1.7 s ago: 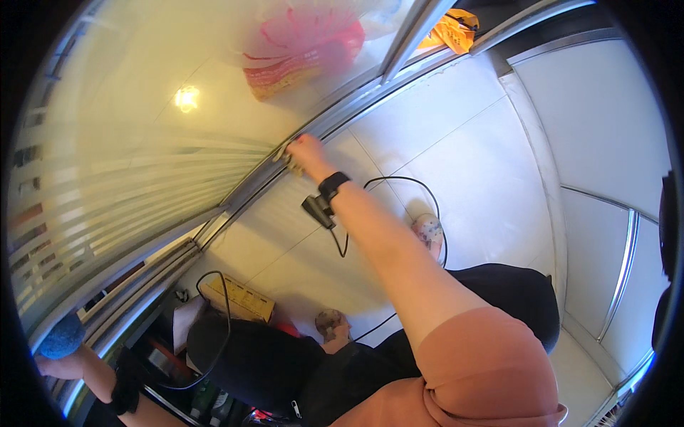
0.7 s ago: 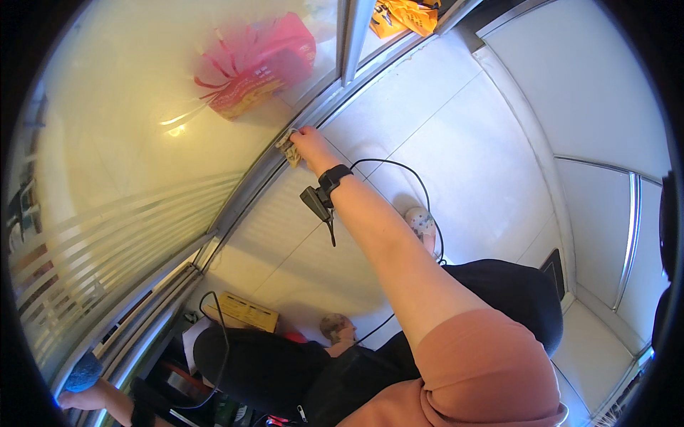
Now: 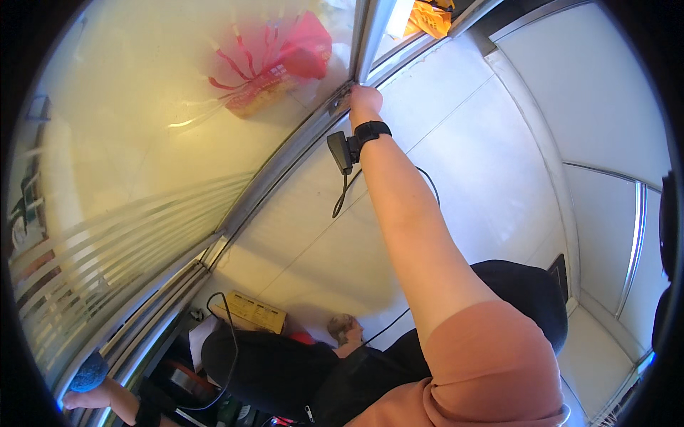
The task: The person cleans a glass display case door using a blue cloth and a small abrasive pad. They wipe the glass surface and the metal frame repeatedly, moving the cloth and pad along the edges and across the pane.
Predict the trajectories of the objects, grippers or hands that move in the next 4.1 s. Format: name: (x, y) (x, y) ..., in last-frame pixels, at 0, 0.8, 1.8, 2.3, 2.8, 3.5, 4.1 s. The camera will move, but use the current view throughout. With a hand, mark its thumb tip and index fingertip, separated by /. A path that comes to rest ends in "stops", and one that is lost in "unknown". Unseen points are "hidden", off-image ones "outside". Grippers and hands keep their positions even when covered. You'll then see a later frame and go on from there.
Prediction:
blue cloth: (89, 373) (88, 371) (88, 371) (88, 374) (90, 368) (87, 362) (87, 359)
small gray-white wiping pad: (343, 100) (350, 94) (318, 120) (346, 100) (331, 116) (298, 133) (258, 157)
right hand: (352, 87)/(351, 92) (361, 84)/(363, 81) (327, 114)/(331, 115) (349, 94)/(352, 97) (337, 106)/(338, 111) (309, 117)/(314, 118) (265, 149)/(270, 146)

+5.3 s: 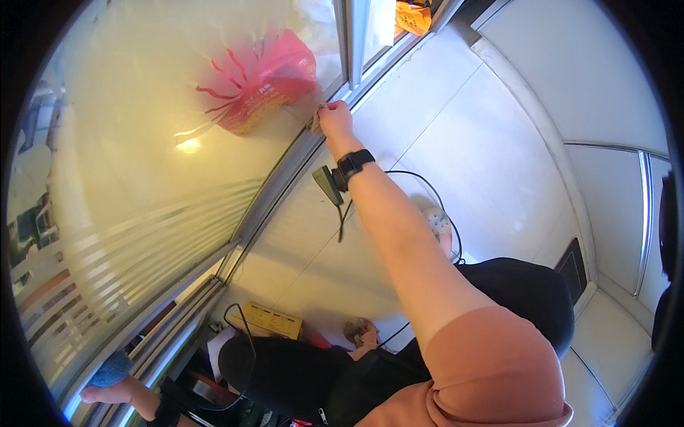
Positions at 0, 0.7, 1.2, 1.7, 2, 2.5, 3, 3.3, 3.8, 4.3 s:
blue cloth: (110, 370) (112, 367) (111, 358) (114, 353) (116, 360) stops
small gray-white wiping pad: (316, 120) (337, 79) (282, 73) (313, 22) (320, 88) (284, 93) (260, 181) (247, 193) (232, 195) (235, 192)
left hand: (77, 378)/(79, 363) (80, 386)/(79, 359) (82, 359)/(79, 356) (85, 355)/(81, 355) (86, 373)/(82, 374) (84, 386)/(77, 359) (84, 380)/(78, 368) (83, 380)/(73, 358) (86, 391)/(74, 358) (86, 386)/(70, 348)
right hand: (321, 107)/(325, 108) (342, 69)/(347, 64) (291, 79)/(294, 69) (314, 34)/(316, 24) (324, 81)/(328, 77) (296, 84)/(293, 83) (253, 174)/(252, 173) (240, 184)/(242, 178) (234, 194)/(234, 190) (236, 191)/(236, 186)

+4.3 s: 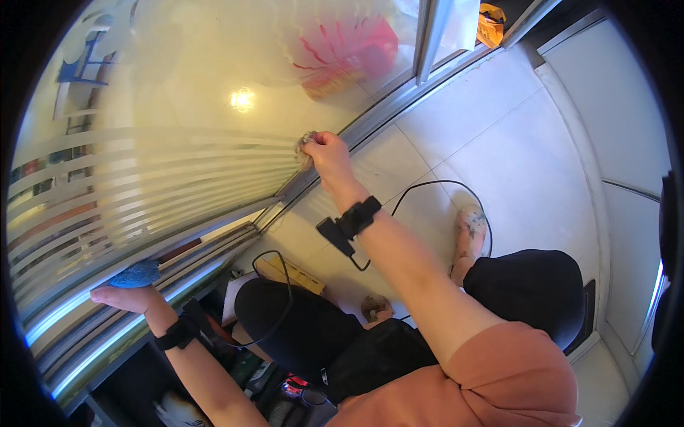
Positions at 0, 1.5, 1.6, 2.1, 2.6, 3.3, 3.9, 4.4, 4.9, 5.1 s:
small gray-white wiping pad: (305, 147) (328, 135) (311, 120) (370, 81) (367, 67) (267, 100) (236, 166) (219, 183) (217, 187) (285, 147)
left hand: (92, 291)/(91, 248) (98, 267)/(92, 272) (99, 268)/(95, 271) (93, 288)/(92, 266) (93, 292)/(91, 258) (100, 286)/(98, 269) (93, 286)/(97, 270) (93, 291)/(97, 267) stops
right hand: (306, 146)/(307, 142) (326, 127)/(329, 123) (308, 122)/(310, 115) (373, 79)/(378, 72) (366, 68)/(369, 62) (280, 123)/(275, 114) (250, 173)/(245, 169) (238, 187)/(229, 186) (233, 195)/(226, 192) (290, 152)/(285, 144)

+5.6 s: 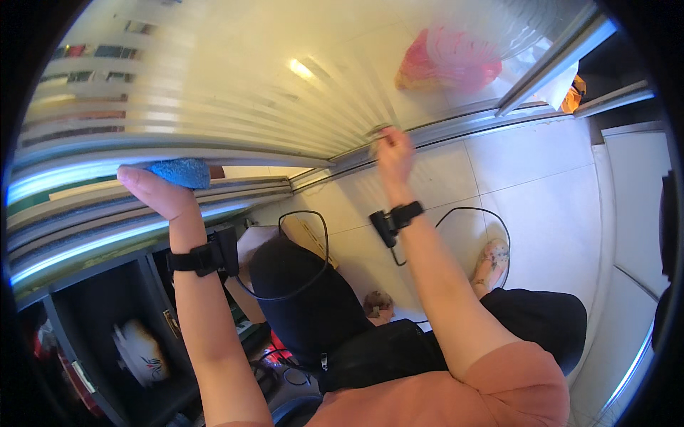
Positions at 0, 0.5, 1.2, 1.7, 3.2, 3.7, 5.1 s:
blue cloth: (182, 173) (185, 169) (184, 169) (183, 173) (193, 169) (193, 171) (199, 171)
small gray-white wiping pad: (377, 138) (285, 146) (283, 150) (289, 154) (310, 176) (230, 145) (340, 145)
left hand: (118, 169)/(137, 150) (121, 167)/(136, 147) (121, 168)/(136, 150) (121, 171)/(138, 152) (131, 167)/(147, 148) (133, 168)/(147, 148) (153, 154)/(153, 146)
right hand: (383, 136)/(383, 130) (287, 158)/(281, 154) (297, 163)/(291, 161) (294, 165)/(288, 162) (301, 152)/(304, 160) (241, 168)/(238, 158) (335, 152)/(336, 148)

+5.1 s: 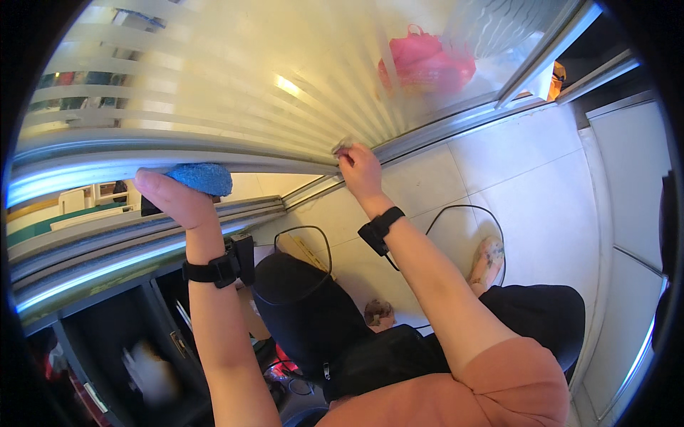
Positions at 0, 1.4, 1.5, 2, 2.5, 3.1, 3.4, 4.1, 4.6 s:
blue cloth: (202, 178) (188, 174) (188, 174) (169, 189) (152, 209) (155, 210) (156, 209) (154, 205) (156, 202)
small gray-white wiping pad: (342, 148) (394, 107) (412, 126) (434, 35) (470, 109) outside (452, 44) (474, 29) (487, 39)
left hand: (152, 160)/(150, 153) (144, 149)/(142, 149) (154, 145)/(143, 146) (118, 171)/(119, 166) (92, 196)/(109, 179) (98, 202)/(108, 189) (97, 205)/(112, 186) (94, 200)/(112, 187) (97, 198)/(103, 189)
right hand: (338, 156)/(339, 152) (395, 106)/(399, 107) (413, 118)/(416, 119) (430, 44)/(441, 35) (479, 110)/(479, 108) (462, 7)/(471, 2) (444, 46)/(452, 42) (486, 22)/(491, 27) (496, 29)/(500, 39)

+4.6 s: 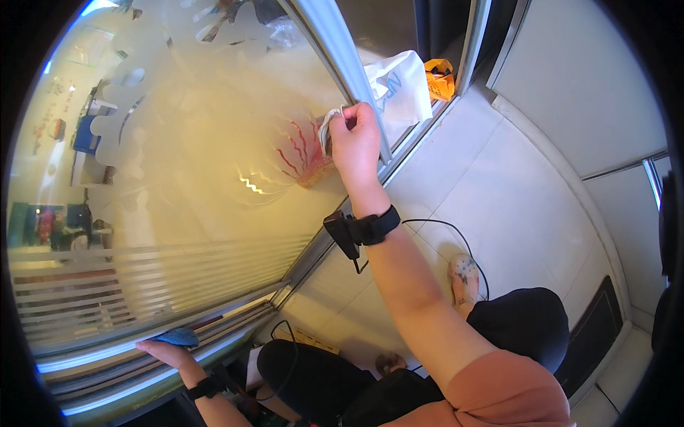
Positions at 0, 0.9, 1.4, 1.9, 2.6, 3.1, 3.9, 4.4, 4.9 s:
small gray-white wiping pad: (329, 129) (301, 91) (287, 86) (325, 117) (292, 43) (304, 84) (278, 111) (274, 142) (227, 203)
right hand: (331, 114)/(340, 119) (294, 112)/(306, 102) (284, 107)/(301, 100) (315, 121)/(329, 122) (314, 80)/(325, 83) (309, 101)/(324, 102) (269, 125)/(281, 106) (266, 149)/(275, 131) (227, 204)/(220, 183)

